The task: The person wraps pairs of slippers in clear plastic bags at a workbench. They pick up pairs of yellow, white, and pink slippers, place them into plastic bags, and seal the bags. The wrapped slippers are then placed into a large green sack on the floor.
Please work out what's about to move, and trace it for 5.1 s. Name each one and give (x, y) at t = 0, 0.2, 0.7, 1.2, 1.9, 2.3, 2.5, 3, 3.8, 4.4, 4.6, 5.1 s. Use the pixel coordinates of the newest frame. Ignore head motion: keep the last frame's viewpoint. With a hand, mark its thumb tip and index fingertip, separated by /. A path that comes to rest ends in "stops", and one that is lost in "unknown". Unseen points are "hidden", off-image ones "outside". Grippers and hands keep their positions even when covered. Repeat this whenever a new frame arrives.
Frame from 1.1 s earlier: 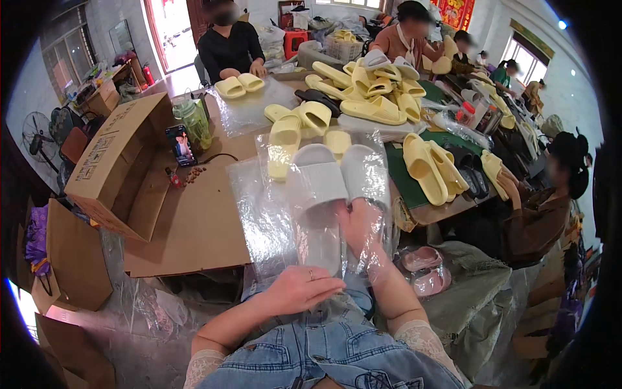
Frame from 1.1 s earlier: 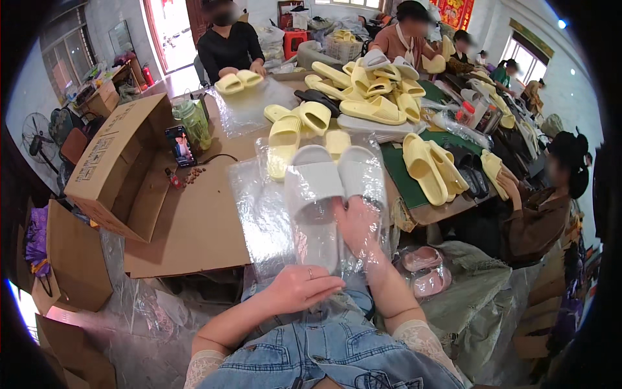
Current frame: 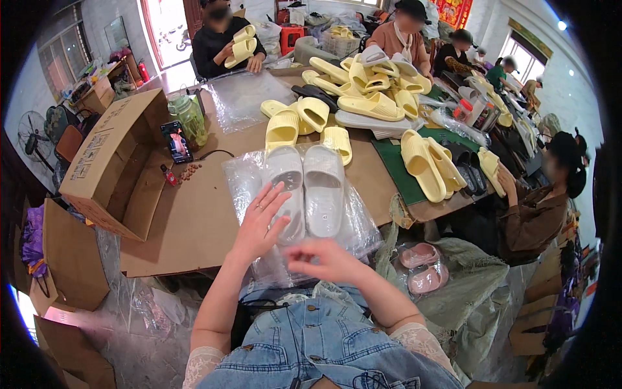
left hand: (288, 219)/(288, 195) (295, 221)/(296, 198) (275, 233)/(278, 223) (271, 233)/(276, 225) (280, 261)/(280, 237) (283, 253)/(280, 234) (284, 250)/(280, 235) (275, 249)/(275, 234) (273, 247)/(274, 234) (277, 247)/(276, 234) stops
right hand: (295, 266)/(291, 250) (309, 241)/(304, 227) (337, 234)/(333, 226) (361, 241)/(353, 229) (347, 202)/(352, 208) (348, 202)/(352, 209) (349, 202)/(353, 210) (342, 203)/(346, 209) (342, 202)/(346, 209) (345, 202)/(348, 208) (347, 201)/(355, 198) (291, 183)/(307, 184)

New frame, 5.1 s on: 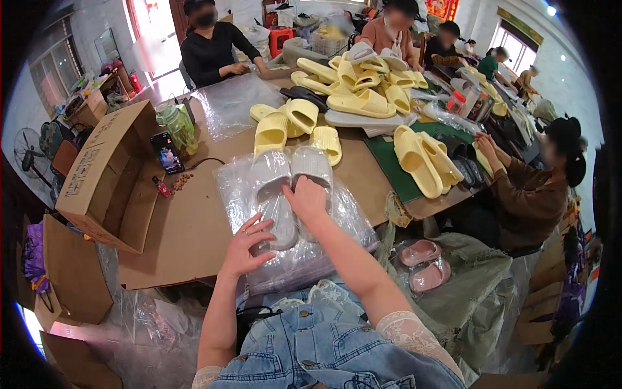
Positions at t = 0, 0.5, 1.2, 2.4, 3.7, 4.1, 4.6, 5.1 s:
pair of white slippers: (292, 194) (313, 213) (420, 275) (412, 248) hidden hidden hidden hidden
clear plastic bag: (293, 200) (313, 220) (419, 278) (411, 250) hidden hidden hidden hidden
pair of yellow slippers: (427, 160) (427, 160) (427, 160) (418, 158) (322, 202) (317, 205) (342, 204) (366, 264)
left hand: (274, 256)/(273, 239) (267, 245)/(254, 214) (265, 244)/(262, 229) (268, 244)/(265, 232) (272, 243)/(267, 231) (272, 244)/(266, 230) (283, 261)/(277, 234) (282, 236)/(282, 231)
right hand: (283, 187)/(300, 187) (312, 205)/(319, 209) (426, 278)/(426, 276) (440, 164)/(445, 151) (353, 175)/(347, 174) (323, 200)/(338, 189) (348, 195)/(350, 196) (366, 257)/(355, 250)

